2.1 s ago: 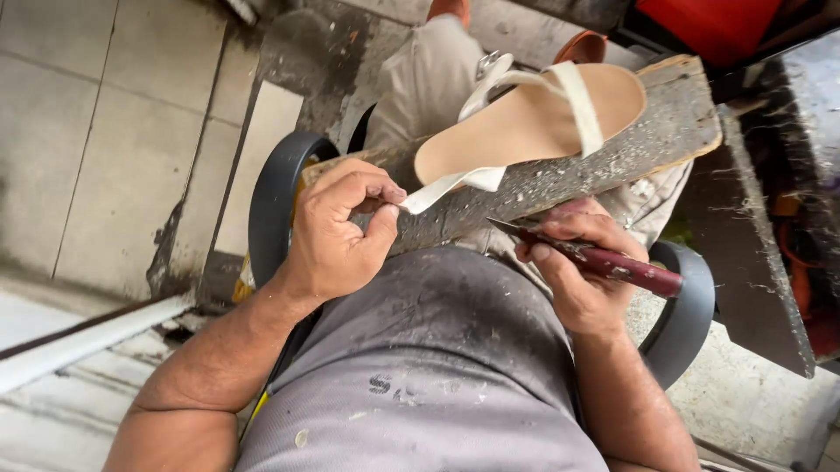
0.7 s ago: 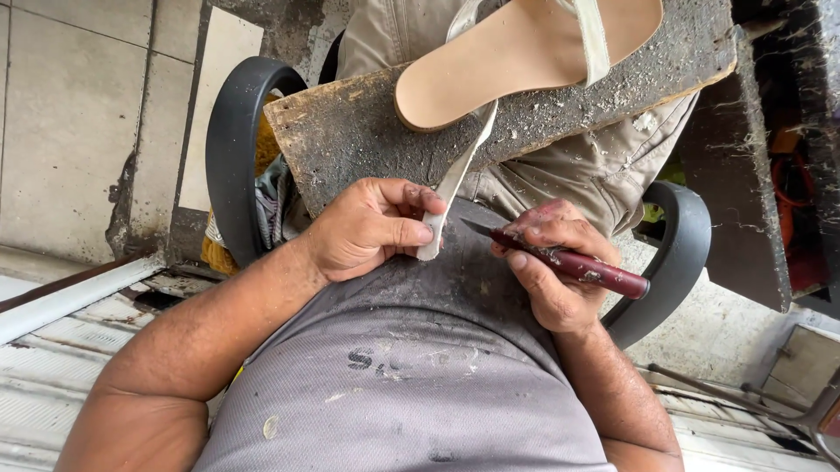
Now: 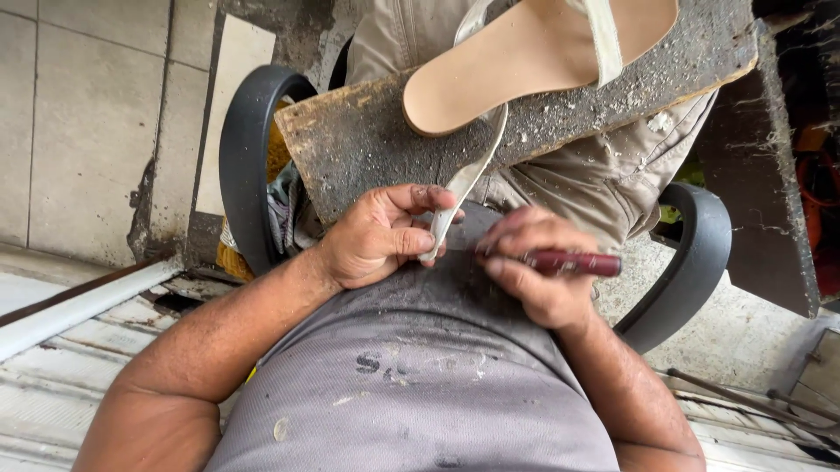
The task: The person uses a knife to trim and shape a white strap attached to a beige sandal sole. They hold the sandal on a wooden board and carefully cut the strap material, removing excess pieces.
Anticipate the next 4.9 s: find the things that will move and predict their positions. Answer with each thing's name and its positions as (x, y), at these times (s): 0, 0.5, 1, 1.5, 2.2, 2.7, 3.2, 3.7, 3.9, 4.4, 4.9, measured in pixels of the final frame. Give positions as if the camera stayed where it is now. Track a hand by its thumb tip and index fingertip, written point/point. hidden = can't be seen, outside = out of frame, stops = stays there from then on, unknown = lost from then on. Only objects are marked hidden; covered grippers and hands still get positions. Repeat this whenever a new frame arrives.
knife with maroon handle: (541, 261) (544, 246) (541, 215) (535, 269) (522, 295) (556, 230) (565, 175) (602, 163) (582, 171) (573, 178) (554, 180)
left hand: (436, 242)/(453, 198) (430, 237)/(455, 184) (427, 228)/(454, 165) (428, 232)/(453, 169) (433, 236)/(454, 170) (422, 233)/(455, 167) (420, 233)/(460, 164) (449, 211)/(456, 183) (462, 205)/(460, 187) (458, 205)/(458, 189) (440, 197)/(444, 167)
right hand: (489, 254)/(507, 236) (490, 247)/(509, 227) (492, 229)/(513, 210) (477, 260)/(492, 243) (475, 284)/(490, 273) (492, 225)/(507, 210) (515, 180)/(531, 168) (548, 147)/(571, 136) (522, 161)/(540, 153) (515, 182)/(530, 169) (512, 177)/(528, 164)

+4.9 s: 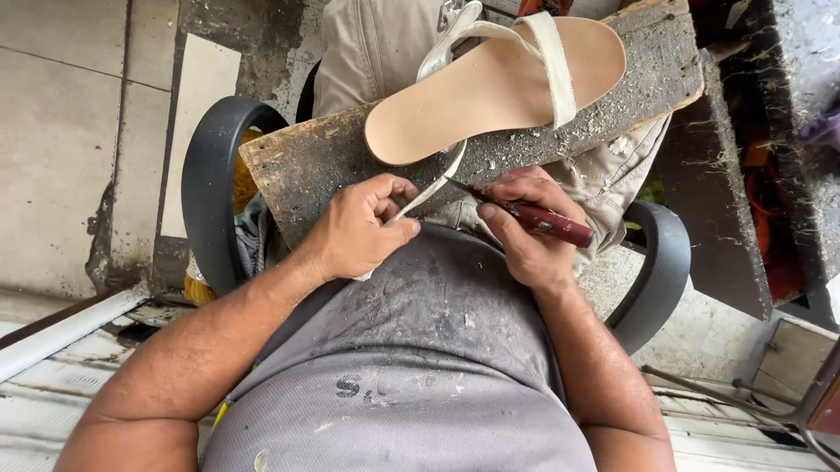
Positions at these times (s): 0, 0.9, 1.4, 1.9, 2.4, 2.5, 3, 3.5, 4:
beige sandal with white straps: (495, 90) (491, 101) (488, 101) (483, 104) (480, 108) stops
knife with maroon handle: (522, 211) (524, 196) (537, 196) (536, 198) (527, 251) (543, 214) (529, 219) (518, 220) (534, 219)
left hand: (413, 227)/(415, 197) (414, 224)/(436, 207) (417, 227)/(434, 210) (418, 236)/(433, 215) (419, 235)/(420, 236) (418, 236)/(419, 240) (412, 228)/(423, 213) (413, 233)/(423, 226) (400, 218)/(403, 230)
right hand: (481, 209)/(496, 196) (475, 197)/(486, 186) (482, 182)/(489, 174) (485, 195)/(494, 184) (478, 250)/(489, 237) (487, 232)/(500, 221) (482, 220)/(497, 205) (473, 215)/(488, 199) (492, 210)/(506, 197)

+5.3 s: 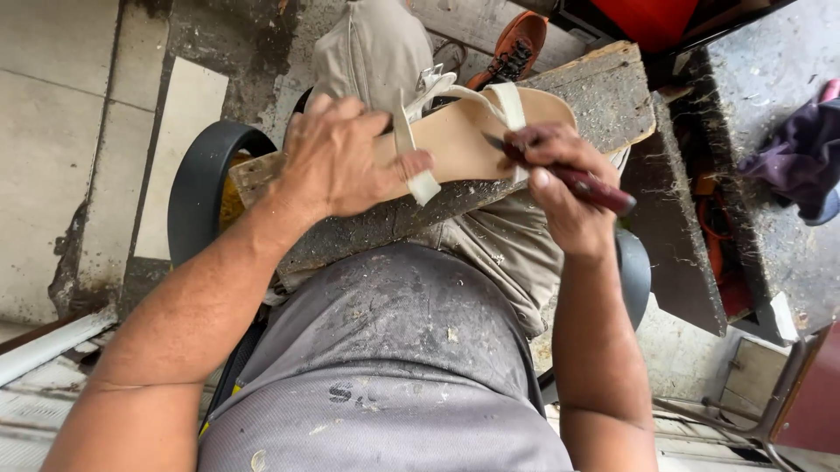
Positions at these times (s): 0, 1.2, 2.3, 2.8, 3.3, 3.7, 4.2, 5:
beige sandal with white straps: (459, 139) (437, 155) (427, 157) (436, 151) (445, 151) (445, 150) (446, 151) (433, 153)
knife with maroon handle: (560, 173) (477, 187) (464, 175) (521, 146) (534, 182) (516, 187) (503, 202) (498, 137)
left hand: (422, 164)/(381, 122) (416, 126)/(399, 128) (400, 120)/(403, 93) (396, 125)/(403, 125) (407, 180)/(432, 118) (405, 187)/(438, 124) (417, 183)/(464, 118) (397, 154)/(403, 97)
right hand: (537, 175)/(531, 156) (429, 187)/(437, 183) (425, 171)/(425, 170) (492, 146)/(506, 139) (461, 182)/(476, 171) (458, 193)/(463, 185) (452, 192)/(455, 188) (470, 126)/(484, 121)

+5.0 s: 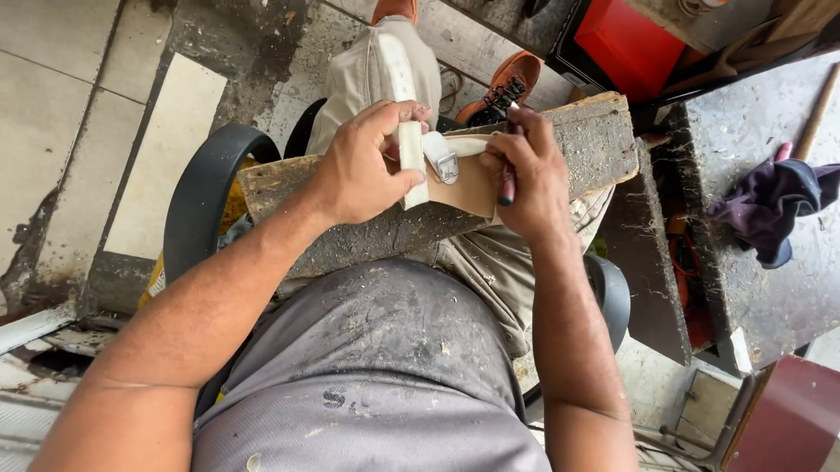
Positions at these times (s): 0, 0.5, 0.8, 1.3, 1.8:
beige sandal with white straps: (446, 173) (495, 291) (499, 255) stops
knife with maroon handle: (509, 164) (588, 287) (645, 259) (607, 198) (627, 180)
left hand: (411, 170)/(423, 118) (494, 219)/(538, 180) (536, 169)/(562, 161) (514, 212)/(552, 149) (516, 220)/(565, 139)
right hand: (484, 151)/(497, 148) (546, 281)/(550, 274) (610, 244)/(621, 238) (569, 202)/(581, 192) (591, 181)/(597, 182)

